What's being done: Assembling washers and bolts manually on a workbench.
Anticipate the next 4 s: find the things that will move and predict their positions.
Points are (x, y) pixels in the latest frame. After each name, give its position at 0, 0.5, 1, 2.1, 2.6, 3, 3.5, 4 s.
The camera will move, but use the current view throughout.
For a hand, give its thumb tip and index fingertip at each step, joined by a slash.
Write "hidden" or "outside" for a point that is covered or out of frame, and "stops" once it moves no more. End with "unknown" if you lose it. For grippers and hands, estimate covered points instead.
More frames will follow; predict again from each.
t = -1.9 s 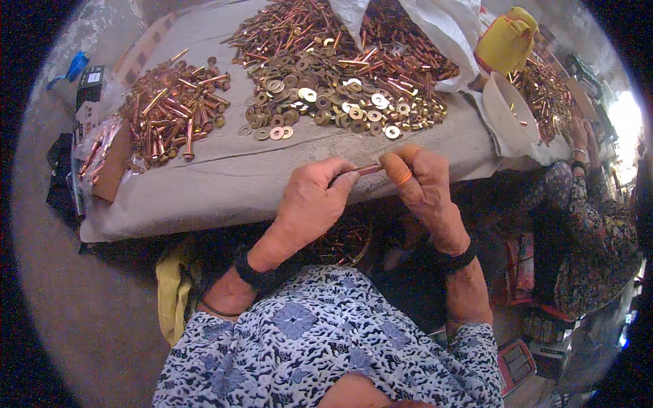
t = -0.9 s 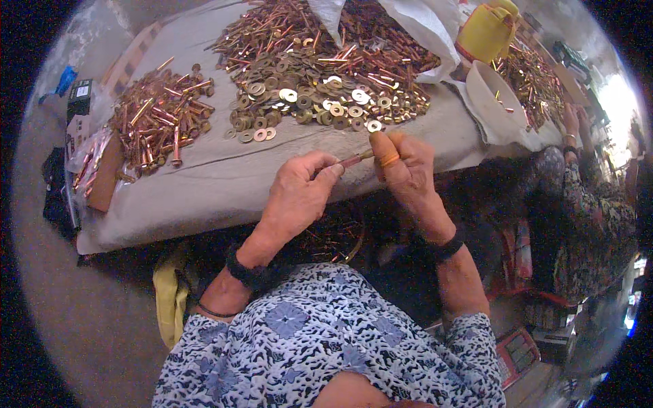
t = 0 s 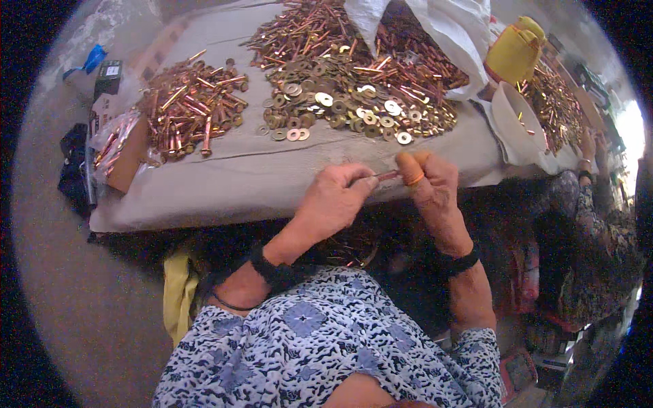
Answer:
copper-coloured bolt with sleeve and nut: (385, 176) (388, 172) (195, 35) hidden hidden hidden hidden hidden
left hand: (373, 180)/(371, 185) (374, 177)/(373, 190) (191, 39)/(192, 47) (276, 71)/(266, 71) (268, 73)/(263, 75) (262, 74)/(264, 67) (257, 74)/(256, 75) (259, 69)/(256, 69)
right hand: (396, 168)/(401, 165) (412, 161)/(411, 167) (404, 163)/(411, 170) (388, 178)/(406, 183) (386, 184)/(404, 184) stops

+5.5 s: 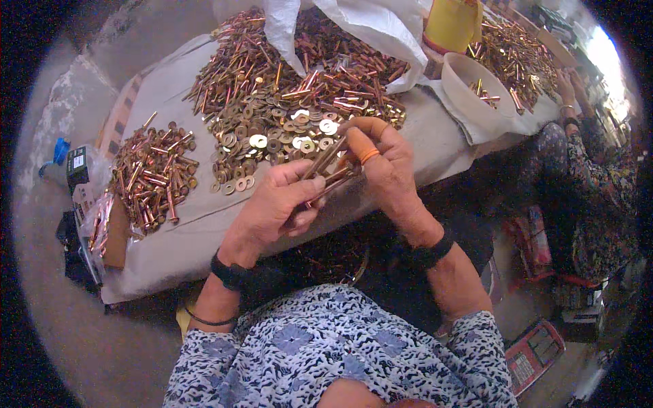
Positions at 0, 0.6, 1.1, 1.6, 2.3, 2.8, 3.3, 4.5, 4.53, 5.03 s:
bunch of long bolts: (329, 169) (328, 173) (323, 176) (326, 173) (317, 174) (341, 204) (318, 201) (229, 206) (229, 206) (237, 208)
flat brass washer: hidden hidden hidden hidden hidden hidden hidden (254, 185) (255, 184) (265, 200)
left hand: (321, 180)/(323, 188) (324, 176)/(330, 179) (320, 176)/(328, 179) (323, 177)/(332, 179) (314, 176)/(327, 177) (345, 204)/(357, 205) (328, 212)/(335, 208) (245, 213)/(247, 213) (244, 213)/(247, 211) (255, 218)/(255, 214)
right hand: (350, 135)/(345, 125) (350, 140)/(338, 133) (354, 138)/(351, 146) (347, 149)/(348, 157) (325, 212)/(318, 185) (342, 173)/(339, 162) (335, 158)/(324, 157) (260, 193)/(258, 186) (262, 193)/(260, 186) (264, 205)/(267, 195)

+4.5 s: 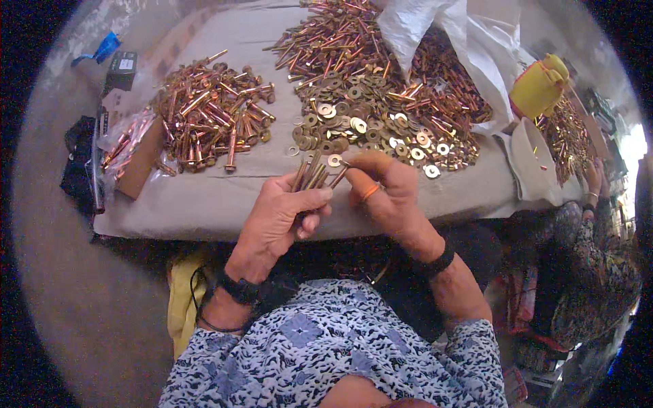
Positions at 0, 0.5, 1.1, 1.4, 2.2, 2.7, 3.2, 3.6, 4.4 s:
bunch of long bolts: (310, 176) (321, 181) (338, 174) (331, 155) (343, 161) (357, 167) (365, 171) (363, 179) (362, 178)
long hex bolt: (337, 178) (346, 187) (368, 185) (366, 161) (379, 168) (392, 175) (394, 185) (392, 194) (396, 190)
flat brass washer: (345, 164) (352, 184) (365, 186) (356, 165) (372, 170) (384, 178) (384, 185) hidden hidden
copper-coloured sleeve tube: hidden hidden hidden hidden (417, 146) (428, 151) (411, 181) (395, 193) (399, 189)
left hand: (328, 189)/(325, 188) (340, 198)/(337, 194) (352, 188)/(351, 191) (347, 169)/(342, 174) (359, 173)/(355, 179) (372, 181)/(367, 189) (381, 186)/(377, 195) (381, 194)/(376, 200) (381, 193)/(374, 199)
right hand: (350, 176)/(348, 168) (353, 188)/(354, 180) (377, 184)/(375, 183) (463, 126)/(469, 128) (425, 159)/(425, 143) (428, 157)/(430, 130) (401, 184)/(403, 187) (407, 186)/(402, 186) (447, 177)/(449, 170)

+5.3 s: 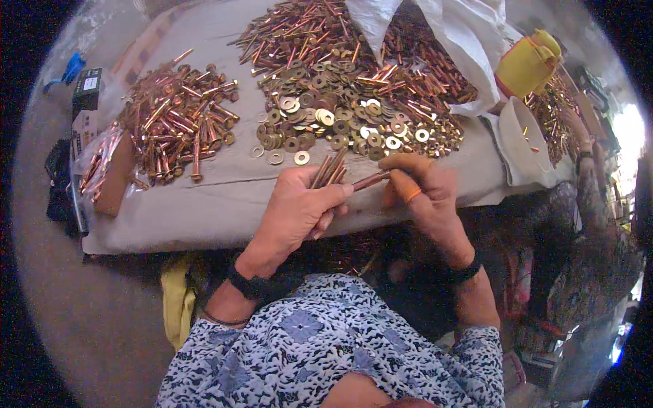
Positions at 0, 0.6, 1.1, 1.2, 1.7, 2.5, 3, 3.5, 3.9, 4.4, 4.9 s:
bunch of long bolts: (329, 172) (332, 171) (334, 175) (333, 175) (334, 172) (331, 170) (331, 170) (337, 176) (322, 175) (172, 112) (260, 159)
left hand: (350, 187)/(344, 199) (352, 188)/(344, 199) (353, 194)/(349, 200) (352, 192)/(348, 199) (353, 192)/(348, 199) (349, 189)/(345, 197) (353, 188)/(346, 195) (356, 192)/(349, 198) (338, 182)/(333, 184) (181, 106)/(183, 110) (272, 161)/(272, 165)
right hand: (394, 179)/(388, 166) (403, 175)/(396, 166) (394, 181)/(395, 177) (393, 182)/(394, 179) (397, 177)/(395, 177) (404, 168)/(403, 163) (395, 171)/(397, 171) (403, 182)/(403, 178) (398, 172)/(399, 179) (296, 170)/(300, 156) (293, 166)/(297, 160)

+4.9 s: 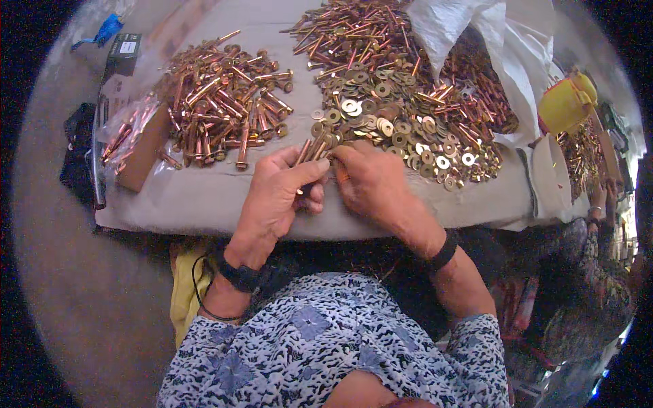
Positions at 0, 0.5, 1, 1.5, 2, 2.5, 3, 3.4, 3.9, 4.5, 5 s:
bunch of long bolts: (311, 156) (329, 156) (330, 157) (341, 184) (352, 168) (349, 163) (356, 174) (368, 190) (375, 186) (378, 190) (380, 193)
long hex bolt: hidden hidden (352, 174) (374, 171) (384, 163) (378, 158) (386, 171) (393, 193) (401, 189) (407, 196) (407, 199)
flat brass washer: hidden hidden hidden (391, 163) (382, 163) (378, 158) (383, 171) hidden hidden hidden hidden
copper-coloured sleeve tube: hidden hidden hidden hidden hidden (421, 130) (409, 163) (397, 193) (403, 189) (405, 197) (405, 199)
small brass cone nut: hidden hidden hidden hidden hidden hidden hidden hidden (454, 180) (424, 192) (421, 196)
left hand: (324, 161)/(322, 164) (349, 168)/(345, 168) (343, 166)/(346, 158) (363, 161)/(366, 165) (368, 176)/(361, 185) (365, 172)/(359, 182) (368, 184)/(360, 197) (386, 198)/(383, 200) (387, 199)/(379, 204) (389, 204)/(385, 206) (390, 207)/(384, 210)
right hand: (340, 167)/(344, 161) (370, 165)/(368, 154) (359, 187)/(357, 159) (398, 157)/(395, 155) (438, 109)/(440, 94) (430, 140)/(436, 133) (427, 170)/(425, 160) (403, 193)/(398, 184) (458, 183)/(463, 179) (428, 199)/(428, 185) (427, 203)/(424, 191)

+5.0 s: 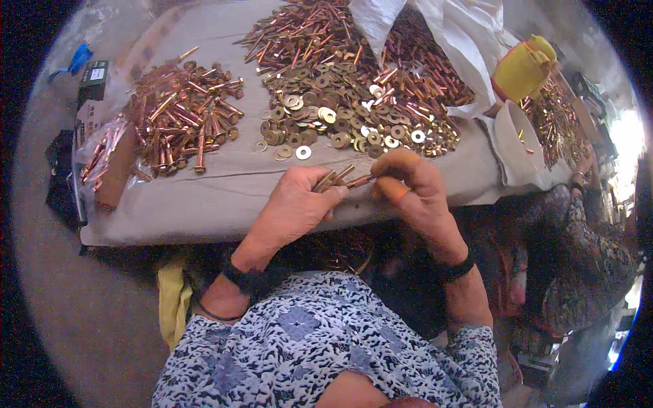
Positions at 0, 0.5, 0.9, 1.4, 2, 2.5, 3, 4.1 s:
bunch of long bolts: (333, 180) (336, 184) (333, 182) (336, 183) (337, 179) (336, 179) (345, 187) (280, 160)
long hex bolt: (360, 182) (363, 186) (363, 184) (367, 185) (367, 178) (366, 181) (375, 190) hidden
copper-coloured sleeve tube: (359, 182) (363, 186) (362, 184) (365, 186) (364, 180) (364, 182) (372, 191) hidden
small brass cone nut: (374, 176) (379, 182) (378, 178) (384, 178) (380, 172) (380, 174) (389, 184) hidden
left hand: (344, 192)/(340, 196) (345, 194)/(340, 196) (345, 194)/(341, 197) (351, 196)/(344, 202) (351, 192)/(349, 197) (351, 193)/(348, 200) (355, 199)/(351, 205) (307, 155)/(306, 163)
right hand: (381, 182)/(377, 171) (377, 177)/(380, 171) (383, 180)/(386, 177) (389, 172)/(392, 166) (377, 174)/(376, 167) (388, 167)/(384, 173) (391, 171)/(390, 175) (408, 167)/(415, 160)

